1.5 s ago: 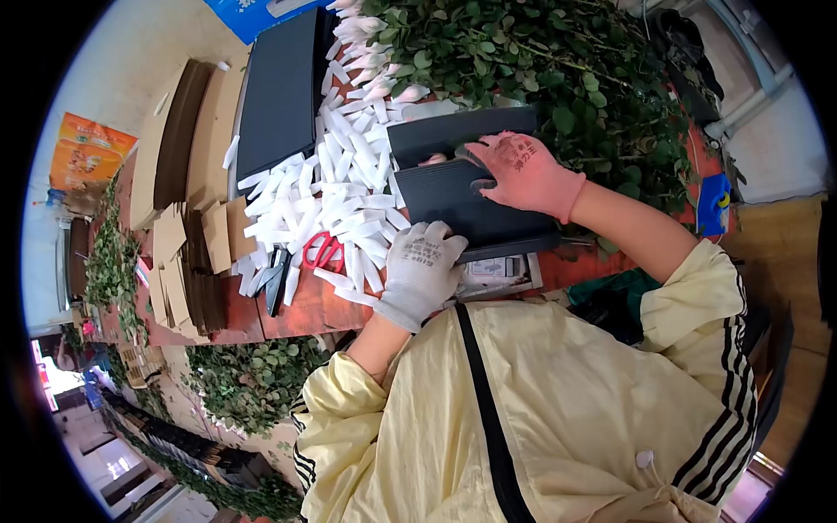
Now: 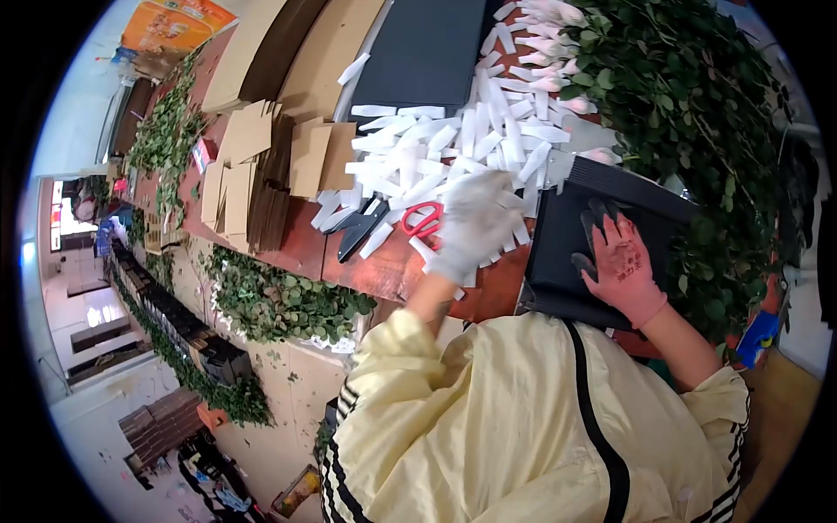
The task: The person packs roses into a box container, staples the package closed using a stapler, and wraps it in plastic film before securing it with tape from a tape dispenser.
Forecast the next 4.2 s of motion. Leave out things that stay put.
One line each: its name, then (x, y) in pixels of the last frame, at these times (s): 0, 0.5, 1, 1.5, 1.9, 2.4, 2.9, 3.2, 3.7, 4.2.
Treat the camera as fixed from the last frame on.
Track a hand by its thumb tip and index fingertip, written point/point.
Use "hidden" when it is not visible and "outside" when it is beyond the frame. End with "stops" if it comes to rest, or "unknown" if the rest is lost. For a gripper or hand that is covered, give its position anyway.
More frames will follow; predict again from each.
black corrugated wrapping sheet: (604, 248) (606, 242) (598, 245) (589, 244) (589, 245) (591, 247) (592, 243) (595, 240) (602, 236) (621, 242)
black stapler: (361, 226) (360, 216) (391, 257) (404, 223) (506, 166) (517, 163) (502, 157) (391, 256) (379, 244) (379, 244)
small brown cardboard piece: (309, 160) (309, 160) (309, 160) (309, 160) (309, 160) (309, 160) (309, 160) (309, 160) (310, 155) (560, 253)
left hand: (506, 209)/(497, 182) (360, 242)/(336, 223) (391, 283)/(379, 252) (421, 238)/(396, 193) (493, 176)/(474, 132) (514, 175)/(498, 139) (482, 148)/(467, 119) (413, 252)/(415, 216) (320, 177)/(297, 169) (534, 287)/(533, 277)
right hand: (581, 268)/(594, 227) (580, 266)/(595, 221) (578, 267)/(594, 224) (579, 267)/(593, 227) (583, 260)/(578, 229) (585, 257)/(575, 229) (579, 269)/(590, 230) (578, 267)/(593, 222) (580, 270)/(593, 225) (631, 297)/(624, 257)

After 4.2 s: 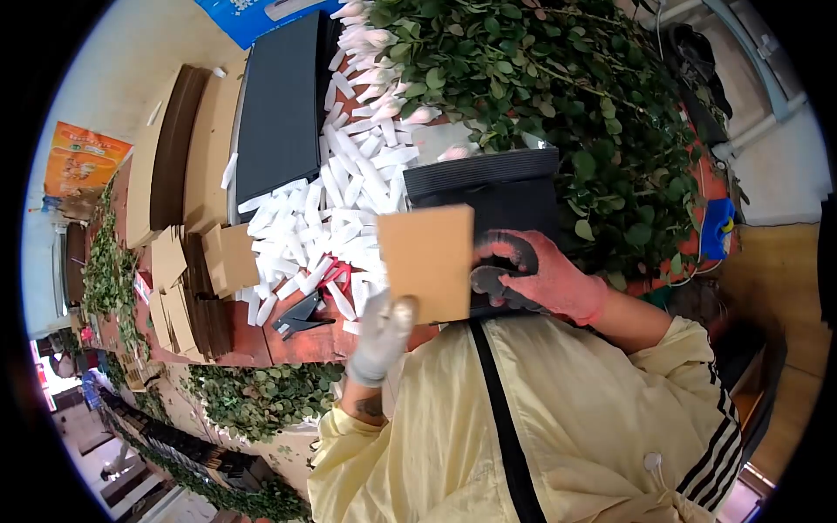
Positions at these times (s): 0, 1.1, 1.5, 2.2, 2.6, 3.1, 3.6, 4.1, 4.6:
black corrugated wrapping sheet: (497, 222) (484, 238) (480, 231) (497, 232) stops
small brown cardboard piece: (426, 264) (471, 243) (470, 247) (466, 253) stops
bunch of pink roses: hidden hidden hidden hidden (406, 10) outside outside outside (467, 44)
left hand: (402, 307)/(412, 296) (460, 317)/(420, 260) (469, 320)/(464, 272) (477, 312)/(450, 250) (460, 285)/(433, 241) (431, 275)/(404, 240) (399, 183)/(388, 138) (441, 107)/(422, 80) (420, 20)/(441, 34)
right hand: (500, 275)/(474, 242) (495, 233)/(504, 235) (496, 249)/(509, 234) (490, 66)/(487, 48) (421, 22)/outside outside outside (546, 7)/outside (492, 46)/(476, 15)

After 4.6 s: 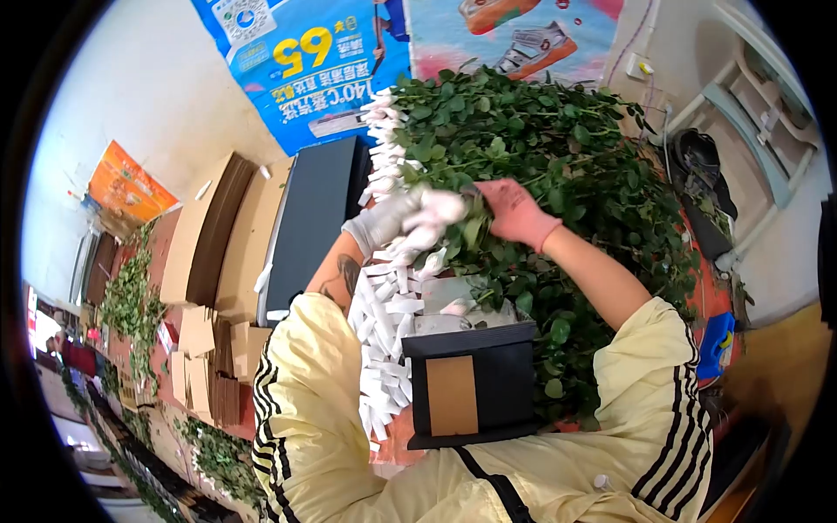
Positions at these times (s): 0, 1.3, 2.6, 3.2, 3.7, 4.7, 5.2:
bunch of pink roses: (468, 216) (487, 198) (551, 375) (490, 391) (477, 404) (486, 403) (513, 402)
left hand: (425, 201)/(443, 211) (420, 181)/(445, 182) (333, 363)/(334, 336) (438, 395)/(432, 363) (419, 421)/(418, 399) (439, 430)/(438, 398) (451, 427)/(459, 388)
right hand: (490, 217)/(478, 185) (506, 196)/(489, 163) (563, 378)/(568, 348) (499, 434)/(496, 404) (501, 418)/(488, 395) (520, 382)/(512, 350) (560, 337)/(549, 326)

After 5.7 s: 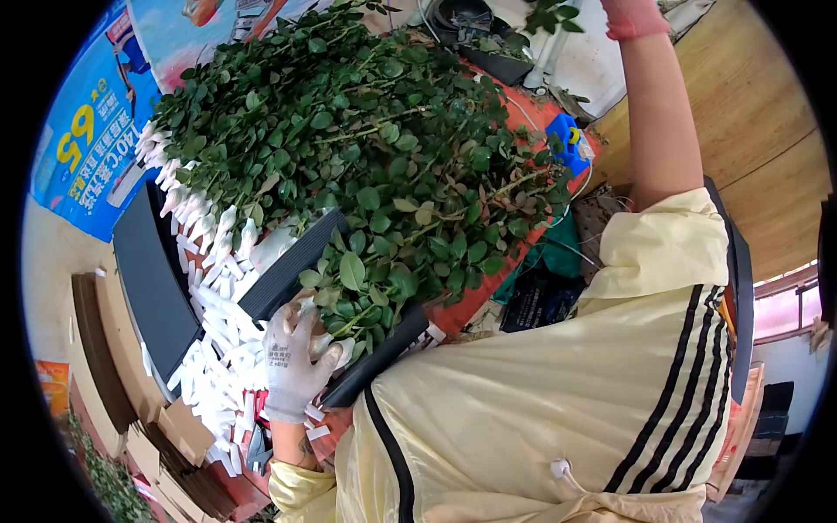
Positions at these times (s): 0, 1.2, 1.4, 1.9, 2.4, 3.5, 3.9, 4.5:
bunch of pink roses: hidden (361, 288) (364, 286) (361, 290) (350, 305) (353, 299) (354, 299) (360, 295)

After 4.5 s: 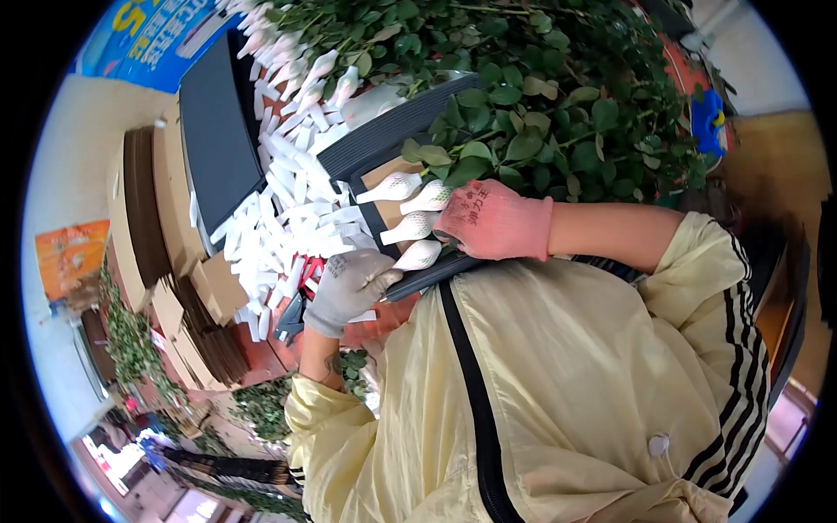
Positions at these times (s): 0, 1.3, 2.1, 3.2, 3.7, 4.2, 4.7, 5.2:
bunch of pink roses: (473, 183) (458, 180) (476, 188) (464, 200) (459, 186) (464, 182) (462, 194) (460, 201)
white mesh bud sleeve: (429, 197) (429, 197) (429, 197) (408, 181) (391, 211) (394, 210) hidden hidden
left hand: (397, 276)/(390, 272) (436, 287)/(422, 259) (374, 252)/(372, 247) (429, 258)/(406, 233) (429, 257)/(408, 233) (376, 230)/(367, 222) (338, 252)/(332, 230) (406, 245)/(398, 216)
right hand: (460, 241)/(449, 225) (460, 226)/(431, 212) (452, 220)/(433, 207) (451, 182)/(432, 160) (440, 206)/(415, 189) (437, 198)/(416, 184) (438, 204)/(418, 191) (418, 177)/(399, 163)

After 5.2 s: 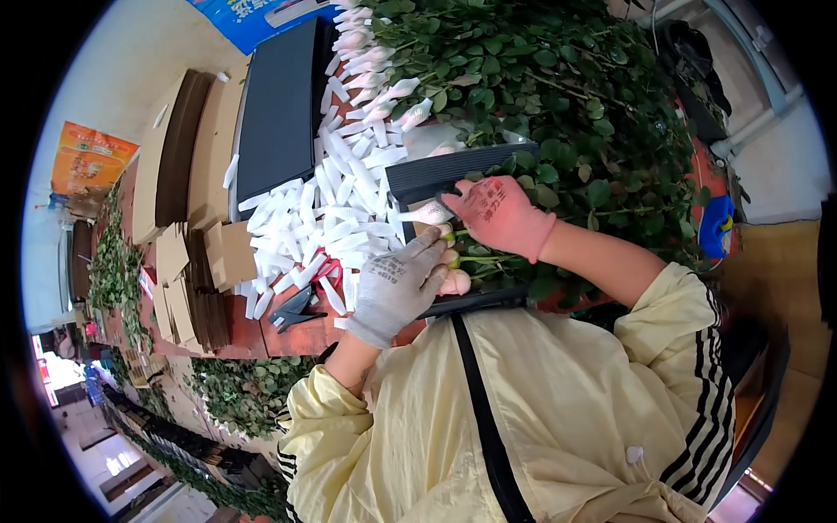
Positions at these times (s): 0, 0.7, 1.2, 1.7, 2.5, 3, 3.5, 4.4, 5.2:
bunch of pink roses: (497, 246) (508, 251) (527, 240) (525, 238) (501, 246) (496, 249) (492, 250) (491, 240) (492, 248)
white mesh bud sleeve: (429, 213) (444, 195) (564, 75) (501, 140) (435, 214) (433, 216) hidden hidden hidden
left hand: (443, 269)/(442, 243) (445, 266)/(440, 246) (473, 277)/(468, 226) (477, 283)/(466, 232) (456, 273)/(445, 233) (411, 225)/(411, 213) (423, 247)/(424, 225) (415, 220)/(411, 222) (404, 241)/(422, 224)
right hand: (466, 215)/(452, 198) (499, 201)/(481, 171) (611, 129)/(607, 92) unknown

